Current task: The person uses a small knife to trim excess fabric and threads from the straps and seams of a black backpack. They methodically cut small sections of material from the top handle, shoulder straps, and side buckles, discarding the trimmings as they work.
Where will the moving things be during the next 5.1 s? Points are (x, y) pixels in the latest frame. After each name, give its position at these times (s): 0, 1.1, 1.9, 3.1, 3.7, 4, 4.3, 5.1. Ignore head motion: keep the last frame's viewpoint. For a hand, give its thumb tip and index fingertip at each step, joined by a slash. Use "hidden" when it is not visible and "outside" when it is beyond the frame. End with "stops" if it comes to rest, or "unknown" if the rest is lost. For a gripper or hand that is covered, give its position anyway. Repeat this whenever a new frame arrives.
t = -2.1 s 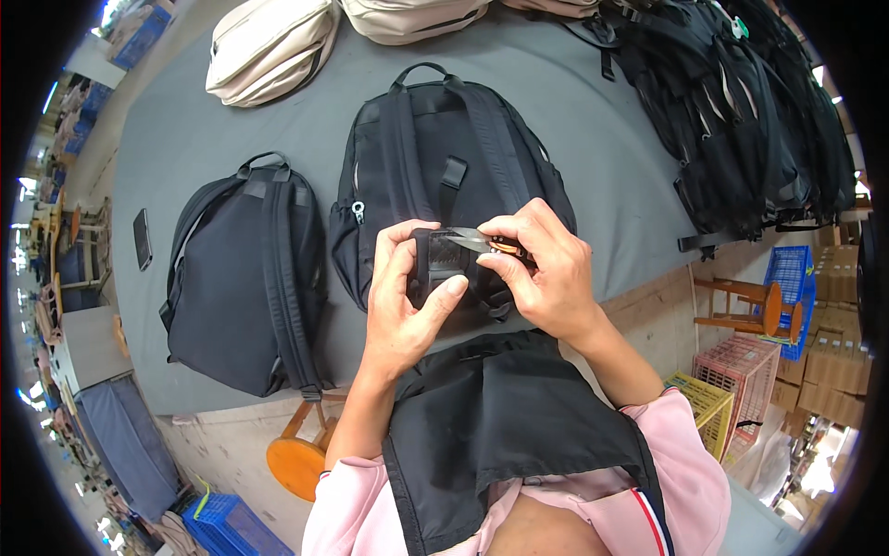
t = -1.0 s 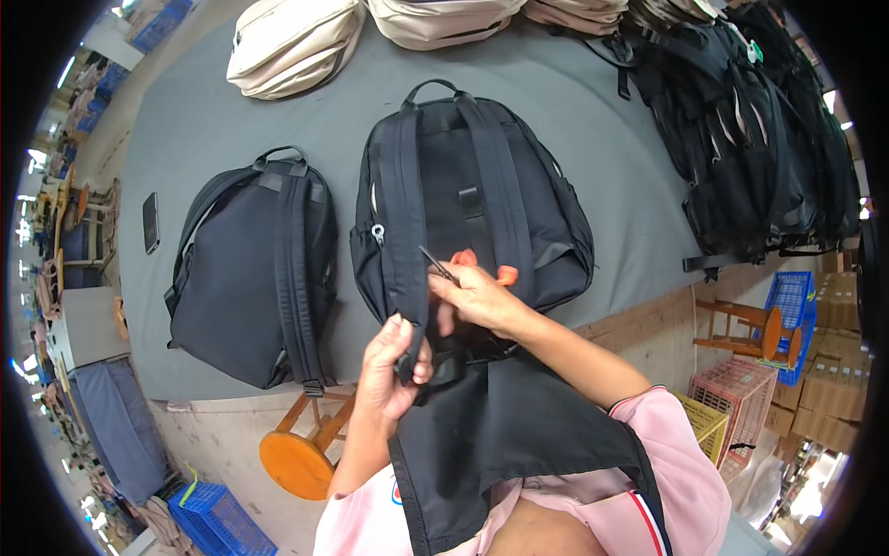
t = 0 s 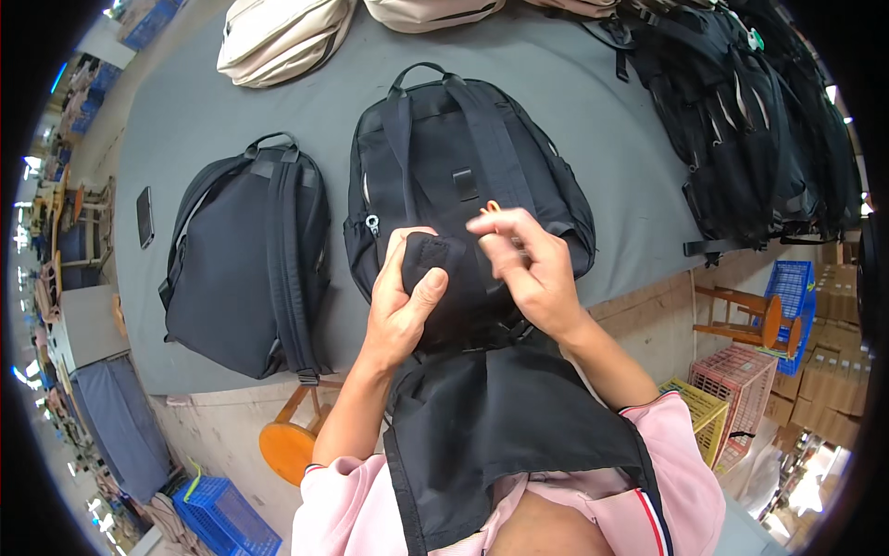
black backpack with ring zipper pull: (465, 202) (453, 207) (447, 181) (439, 189) (438, 186) (438, 183) (441, 182) (458, 179)
thread snips with orange cord: (508, 239) (528, 232) (441, 266) (462, 306) (475, 326) (473, 328) (485, 327) (515, 243)
left hand: (444, 270)/(440, 253) (460, 228)/(438, 187) (393, 305)/(386, 285) (440, 322)/(427, 307) (441, 324)/(435, 314) (414, 327)/(448, 314) (446, 328)/(457, 314) (470, 281)/(472, 272)
right hand: (481, 242)/(479, 232) (515, 237)/(521, 222) (434, 267)/(418, 248) (465, 310)/(457, 293) (477, 325)/(437, 306) (477, 328)/(427, 314) (485, 322)/(445, 298) (507, 265)/(510, 242)

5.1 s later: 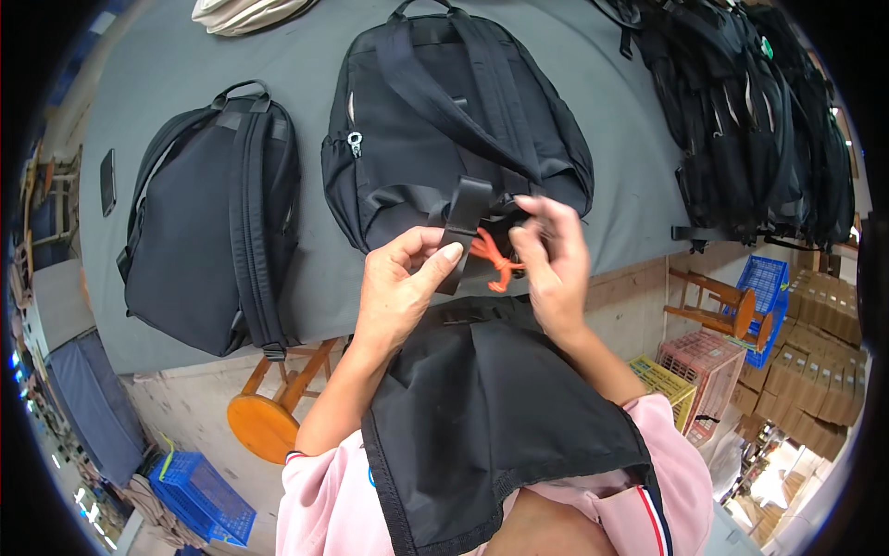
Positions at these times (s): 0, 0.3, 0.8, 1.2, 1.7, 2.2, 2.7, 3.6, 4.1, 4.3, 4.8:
thread snips with orange cord: (517, 208) (510, 225) (487, 244) (498, 238) (502, 252) (497, 253) (515, 246) (530, 219) (448, 178) (472, 175) (488, 193)
left hand: (461, 248)/(463, 238) (437, 240)/(449, 235) (435, 260)/(445, 255) (440, 262)/(451, 260) (441, 259)/(443, 250) (443, 262)/(445, 253) (443, 239)/(441, 234) (382, 179)/(357, 168) (407, 189)/(373, 175) (417, 186)/(389, 173) (417, 195)/(394, 176)
right hand: (505, 232)/(510, 207) (489, 236)/(499, 204) (501, 252)/(497, 231) (502, 247)/(501, 226) (506, 261)/(508, 237) (510, 260)/(508, 240) (512, 250)/(515, 234) (530, 215)/(517, 184) (443, 184)/(440, 170) (455, 178)/(459, 169) (467, 202)/(479, 193)

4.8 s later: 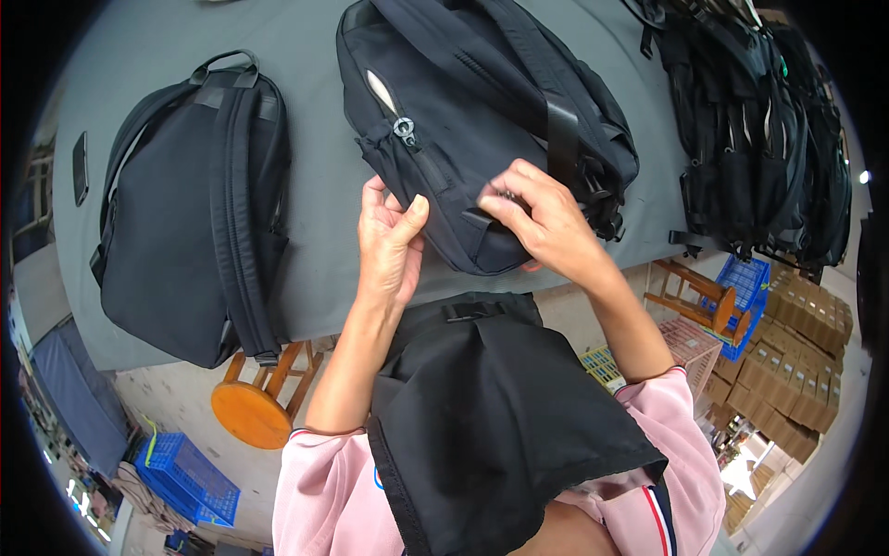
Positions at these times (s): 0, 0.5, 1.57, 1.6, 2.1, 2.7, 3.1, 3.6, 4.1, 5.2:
black backpack with ring zipper pull: (483, 125) (495, 134) (512, 141) (518, 143) (536, 177) (509, 182) (505, 176) stops
thread snips with orange cord: (508, 199) (458, 294) (538, 263) (543, 264) (588, 297) (597, 289) (589, 288) (583, 285) (581, 281) (565, 297)
left hand: (430, 196)/(400, 168) (438, 204)/(405, 182) (483, 239)/(491, 221) (492, 240)/(497, 228) (565, 245)/(535, 254) (547, 260)/(511, 262) (546, 257)/(512, 260) (539, 257)/(505, 258) stops
right hand: (485, 207)/(497, 197) (474, 287)/(456, 269) (521, 270)/(529, 239) (521, 268)/(533, 236) (557, 283)/(583, 271) (600, 301)/(605, 280) (610, 297)/(602, 284) (594, 294)/(586, 279) (573, 300)/(574, 272) (553, 299)/(555, 273)

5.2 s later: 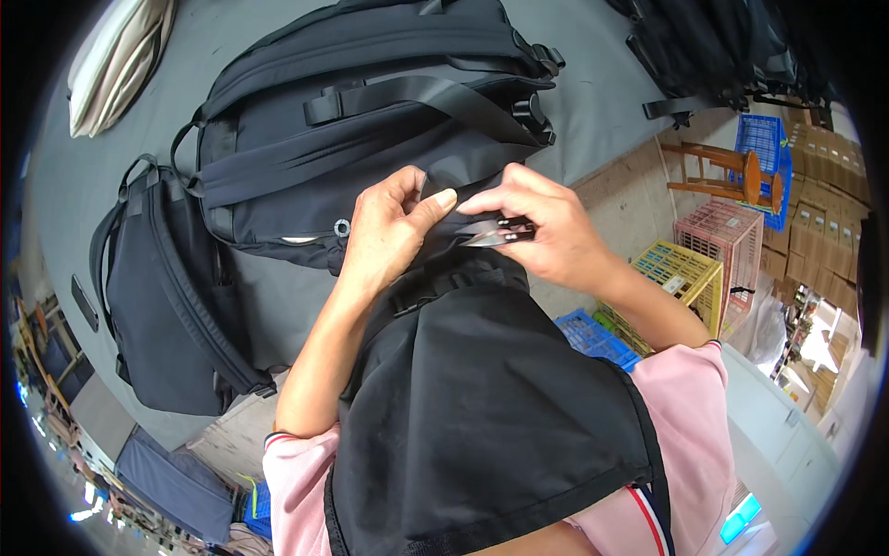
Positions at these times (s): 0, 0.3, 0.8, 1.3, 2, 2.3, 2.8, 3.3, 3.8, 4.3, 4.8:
black backpack with ring zipper pull: (369, 133) (370, 131) (369, 131) (379, 127) (381, 128) (380, 130) (377, 131) (382, 122) (329, 153) stops
thread snips with orange cord: (500, 231) (491, 219) (537, 216) (539, 238) (510, 238) (506, 236) (502, 236) (538, 199) (567, 135) (489, 106) (503, 119)
left hand: (449, 196)/(410, 214) (452, 196)/(414, 214) (461, 206)/(433, 188) (473, 237)/(484, 221) (464, 233)/(463, 229) (467, 233)/(464, 230) (467, 221)/(464, 221) (452, 238)/(433, 200) (341, 283)/(337, 258) (432, 91)/(438, 72) (453, 80)/(439, 79)
right hand: (490, 238)/(473, 209) (489, 221)/(490, 211) (525, 226)/(537, 198) (541, 248)/(544, 230) (521, 251)/(520, 229) (520, 250)/(517, 230) (525, 243)/(517, 228) (512, 199)/(520, 198) (543, 126)/(526, 135) (445, 116)/(476, 99) (448, 137)/(455, 123)

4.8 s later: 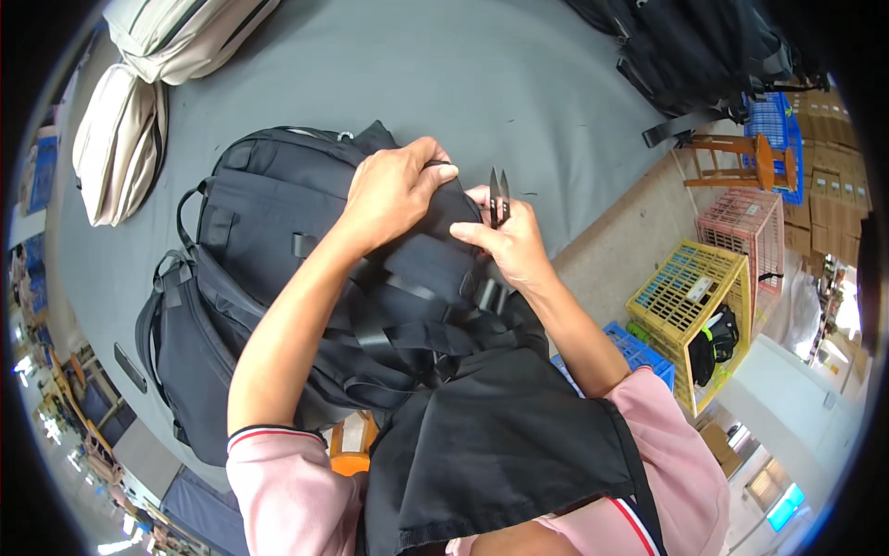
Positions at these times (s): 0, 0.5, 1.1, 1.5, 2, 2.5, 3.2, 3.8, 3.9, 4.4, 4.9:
black backpack with ring zipper pull: (338, 261) (337, 267) (340, 269) (342, 267) (344, 268) (346, 268) (346, 267) (341, 298) (342, 299) (336, 299) (334, 295)
thread snips with orange cord: (499, 199) (502, 224) (502, 231) (494, 225) (512, 198) (508, 234) (490, 269) (470, 304) (469, 303) (479, 317) (444, 321)
left hand: (444, 170)/(431, 168) (443, 186)/(436, 196) (447, 190)/(440, 199) (448, 192)/(440, 198) unknown
right hand: (449, 228)/(454, 208) (501, 237)/(494, 209) (504, 234)/(491, 217) (507, 231)/(495, 216) (509, 214)/(495, 198) (505, 244)/(493, 228) (470, 278)/(469, 273) (440, 310)/(428, 284) (438, 315)/(427, 294) (476, 323)/(467, 300) (476, 320)/(450, 309)

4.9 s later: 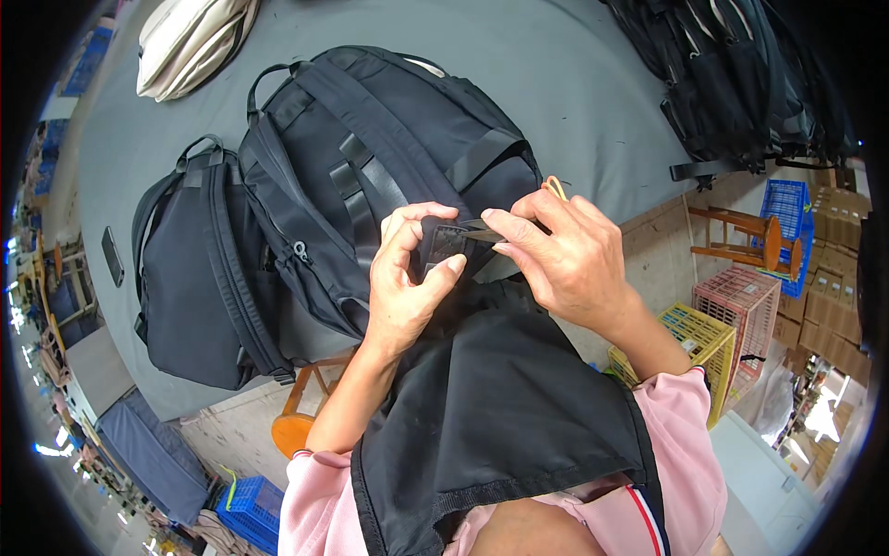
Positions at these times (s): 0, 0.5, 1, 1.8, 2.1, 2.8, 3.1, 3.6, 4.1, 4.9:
thread snips with orange cord: (486, 232) (486, 237) (513, 236) (487, 239) (516, 230) (517, 219) (515, 199) (508, 198) (504, 216) (485, 229)
left hand: (458, 265)/(452, 228) (454, 272)/(449, 233) (460, 264)/(454, 233) (470, 267)/(462, 225) (477, 266)/(460, 235) (448, 247)/(432, 249) (431, 244)/(464, 229) (499, 290)/(480, 264) (459, 257)/(449, 213) (470, 267)/(452, 215)
right hand: (513, 243)/(498, 216) (498, 244)/(486, 220) (504, 249)/(501, 219) (503, 251)/(495, 225) (501, 248)/(499, 218) (510, 231)/(511, 216) (482, 203)/(458, 199) (471, 201)/(470, 168) (479, 214)/(477, 198) (488, 236)/(485, 212)

